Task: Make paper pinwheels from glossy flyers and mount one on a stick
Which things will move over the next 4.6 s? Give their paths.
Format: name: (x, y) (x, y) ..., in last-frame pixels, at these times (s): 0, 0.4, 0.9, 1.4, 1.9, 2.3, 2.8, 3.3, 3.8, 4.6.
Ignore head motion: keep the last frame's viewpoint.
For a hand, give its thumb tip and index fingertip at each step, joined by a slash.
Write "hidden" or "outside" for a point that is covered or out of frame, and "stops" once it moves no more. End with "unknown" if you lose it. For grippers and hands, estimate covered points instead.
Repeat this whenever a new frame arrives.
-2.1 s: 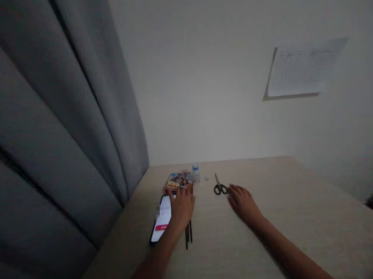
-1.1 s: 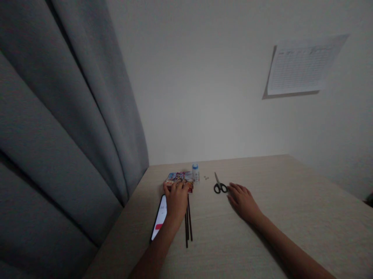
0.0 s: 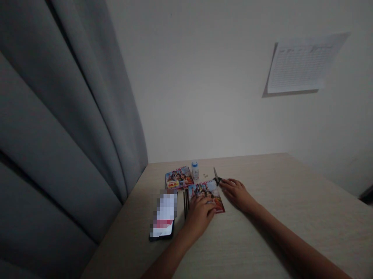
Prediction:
square glossy flyer sheet: (206, 197) (210, 200) (213, 206) (215, 211) (215, 210) (215, 210) (214, 211) (216, 210) (215, 211) (219, 210)
left hand: (215, 209)/(219, 207) (215, 210)/(213, 198) (216, 216)/(214, 200) (212, 215)/(211, 204) (215, 210)/(214, 197) (217, 213)/(213, 198) (210, 213)/(207, 195) (214, 212)/(213, 196) (213, 212)/(207, 196) (209, 211)/(209, 198)
right hand: (225, 191)/(220, 183) (224, 202)/(217, 190) (224, 211)/(217, 198) (229, 213)/(221, 199) (220, 209)/(213, 197) (223, 211)/(216, 198) (229, 206)/(223, 193) (220, 209)/(214, 195) (223, 210)/(219, 194) (229, 211)/(222, 201)

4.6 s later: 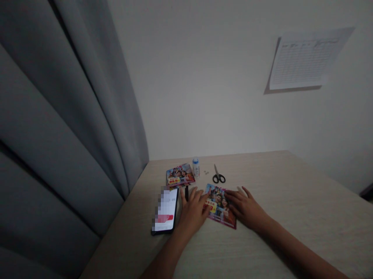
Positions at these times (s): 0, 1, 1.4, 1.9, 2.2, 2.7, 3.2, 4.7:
square glossy flyer sheet: (219, 205) (216, 205) (215, 198) (215, 196) stops
left hand: (209, 206)/(210, 195) (208, 221)/(208, 203) (207, 217)/(205, 205) (203, 201)/(205, 196) (203, 200)/(208, 197) (205, 204)/(208, 197) (204, 203)/(208, 196) (210, 199)/(208, 195)
right hand: (230, 207)/(223, 197) (230, 212)/(225, 204) (230, 205)/(227, 206) (228, 197)/(227, 197) (228, 202)/(225, 198) (230, 200)/(224, 194) (230, 198)/(227, 196) (230, 200)/(227, 196)

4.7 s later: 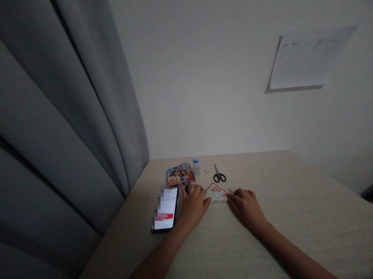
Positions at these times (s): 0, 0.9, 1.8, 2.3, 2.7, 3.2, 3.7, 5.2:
left hand: (210, 198)/(208, 194) (217, 199)/(218, 190) (217, 199)/(219, 190) (216, 195)/(218, 188) (216, 196)/(217, 187) (216, 197)/(217, 186) (215, 197)/(216, 186) (220, 199)/(214, 184)
right hand: (230, 200)/(227, 196) (230, 200)/(226, 195) (230, 199)/(226, 196) (230, 200)/(226, 197) (225, 195)/(227, 195) (220, 198)/(226, 190) (234, 199)/(234, 185) (222, 199)/(220, 188)

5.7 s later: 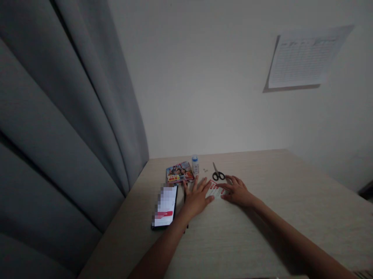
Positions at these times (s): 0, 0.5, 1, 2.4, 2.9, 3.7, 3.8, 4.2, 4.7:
square glossy flyer sheet: (214, 191) (212, 192) (212, 193) (215, 206) stops
left hand: (214, 197)/(212, 182) (201, 198)/(204, 186) (190, 200)/(192, 185) (213, 205)/(212, 200) (212, 205)/(213, 191) stops
right hand: (222, 197)/(218, 185) (223, 196)/(218, 185) (226, 196)/(219, 185) (222, 194)/(218, 189) (222, 201)/(222, 202) (218, 186)/(216, 185) stops

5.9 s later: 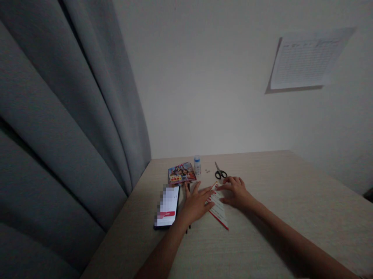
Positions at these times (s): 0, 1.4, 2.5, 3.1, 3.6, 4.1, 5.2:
right hand: (222, 201)/(217, 190) (224, 218)/(219, 192) (222, 194)/(219, 192) (222, 192)/(218, 189) (221, 190)/(218, 188) (222, 184)/(218, 181) (217, 187)/(217, 185)

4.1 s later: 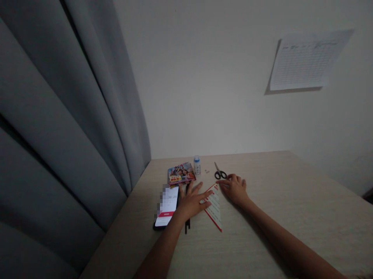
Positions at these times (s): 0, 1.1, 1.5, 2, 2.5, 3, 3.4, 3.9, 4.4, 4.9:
right hand: (222, 185)/(218, 181) (217, 187)/(217, 185) (219, 198)/(217, 187) (218, 197)/(215, 190) (218, 205)/(215, 190) (221, 218)/(215, 195) (223, 225)/(217, 196) (221, 206)/(219, 204) (218, 193)/(215, 190) (219, 184)/(216, 180)

